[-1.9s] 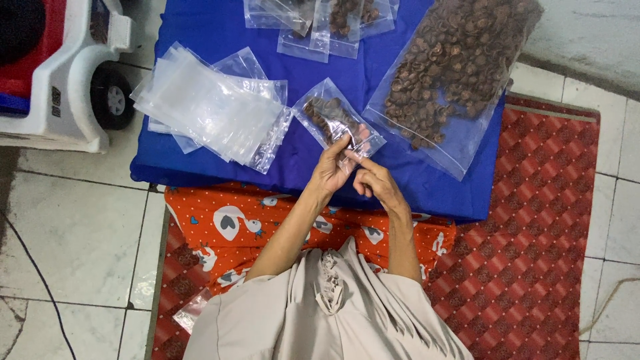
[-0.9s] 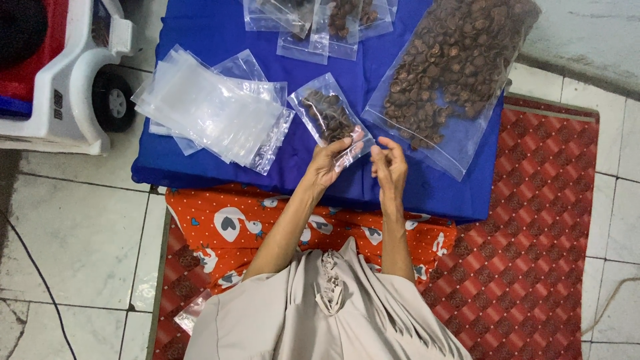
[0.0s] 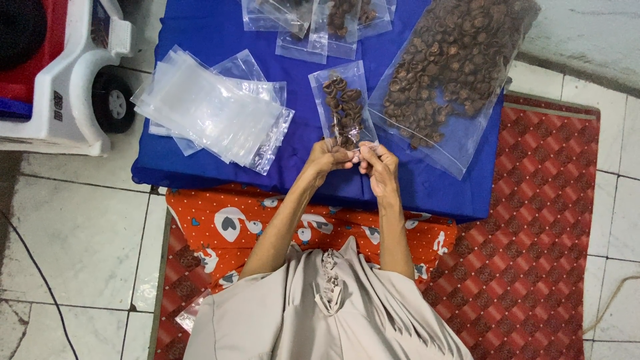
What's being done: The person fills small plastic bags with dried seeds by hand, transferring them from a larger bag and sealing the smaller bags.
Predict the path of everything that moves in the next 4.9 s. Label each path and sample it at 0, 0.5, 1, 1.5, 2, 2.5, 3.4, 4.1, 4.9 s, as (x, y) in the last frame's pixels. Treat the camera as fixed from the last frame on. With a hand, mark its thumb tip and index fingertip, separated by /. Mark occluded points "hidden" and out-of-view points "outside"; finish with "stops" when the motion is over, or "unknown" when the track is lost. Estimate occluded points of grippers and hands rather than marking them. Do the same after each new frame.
small clear bag filled with dried seeds: (344, 109) (348, 108) (349, 105) (353, 109) (355, 117) (349, 131) (362, 110) (365, 107) (364, 113)
left hand: (353, 155)/(351, 146) (351, 158)/(347, 127) (348, 149)/(343, 123) (351, 154)/(347, 139) (352, 152)/(349, 150) (348, 149)/(348, 149) (364, 149)/(359, 147) (354, 147)/(350, 148) (354, 150)/(350, 150)
right hand: (362, 146)/(362, 144) (370, 141)/(368, 135) (364, 147)/(367, 137) (363, 147)/(363, 143) (360, 151)/(361, 147) (365, 149)/(364, 146) (376, 147)/(370, 149) (364, 149)/(367, 143) (359, 150)/(359, 151)

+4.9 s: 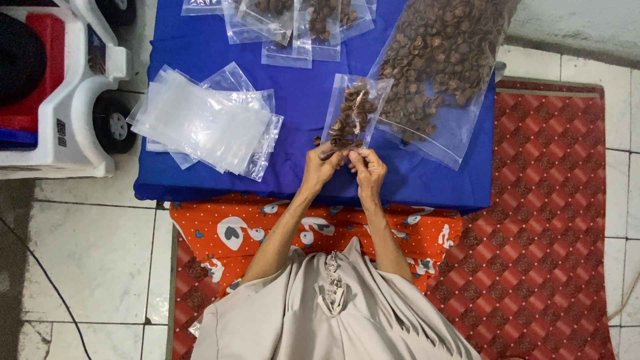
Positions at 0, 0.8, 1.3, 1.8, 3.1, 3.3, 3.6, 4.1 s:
small clear bag filled with dried seeds: (354, 115) (351, 114) (348, 112) (346, 110) (360, 105) (366, 109) (372, 114) (373, 109)
left hand: (347, 152)/(343, 153) (350, 151)/(344, 154) (348, 151)/(343, 155) (348, 151)/(344, 152) (339, 142)/(342, 142) stops
right hand: (352, 152)/(353, 153) (365, 149)/(361, 148) (358, 151)/(358, 151) (354, 150)/(357, 149) (365, 147)/(363, 147) (365, 150)/(363, 151) (356, 151)/(354, 148) (356, 150)/(355, 147)

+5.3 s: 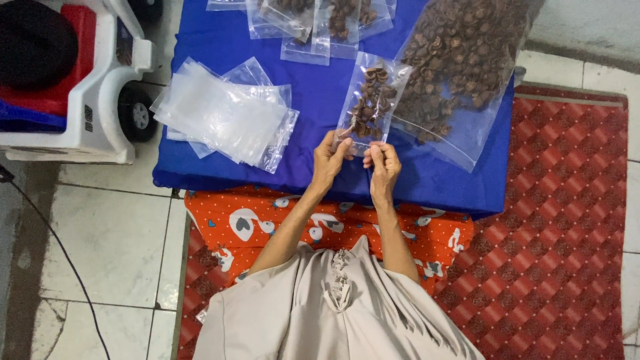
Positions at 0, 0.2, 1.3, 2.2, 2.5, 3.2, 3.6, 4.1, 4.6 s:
small clear bag filled with dried seeds: (373, 101) (367, 104) (400, 22) stops
empty small clear zip bag: hidden hidden hidden hidden hidden (234, 124) (234, 124) (252, 123) (380, 166)
left hand: (349, 139)/(349, 132) (347, 137)/(344, 121) (336, 142)/(342, 136) (405, 154)/(419, 141) (371, 170)/(382, 160) (281, 165)/(273, 149) (296, 166)/(281, 149) (288, 166)/(292, 156) (336, 183)/(344, 177)
right hand: (374, 147)/(371, 145) (374, 145)/(373, 139) (372, 146)/(370, 141) (407, 159)/(410, 148) (397, 152)/(394, 141) (372, 161)/(369, 153) (369, 163)/(368, 156) (369, 162)/(367, 155) (370, 164)/(382, 145)

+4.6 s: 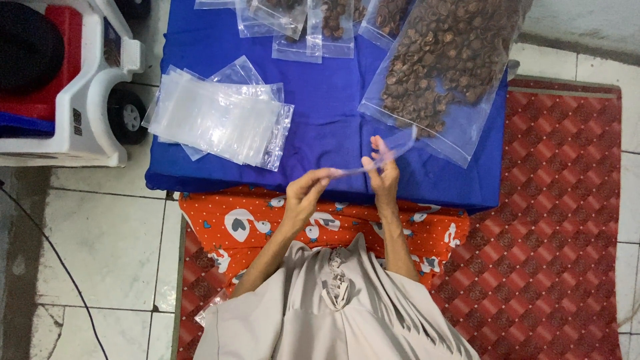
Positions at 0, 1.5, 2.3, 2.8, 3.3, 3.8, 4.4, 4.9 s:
empty small clear zip bag: (375, 160) (364, 75) (360, 58) (367, 53) (366, 54) (366, 58) stops
left hand: (330, 179)/(339, 172) (338, 101)/(342, 93) (354, 109)/(354, 99) (348, 107)/(354, 101) (347, 104)/(350, 103) stops
right hand: (365, 158)/(377, 139) (352, 113)/(353, 101) (358, 110)/(353, 102) (358, 107)/(354, 102) (350, 109)/(353, 96) stops

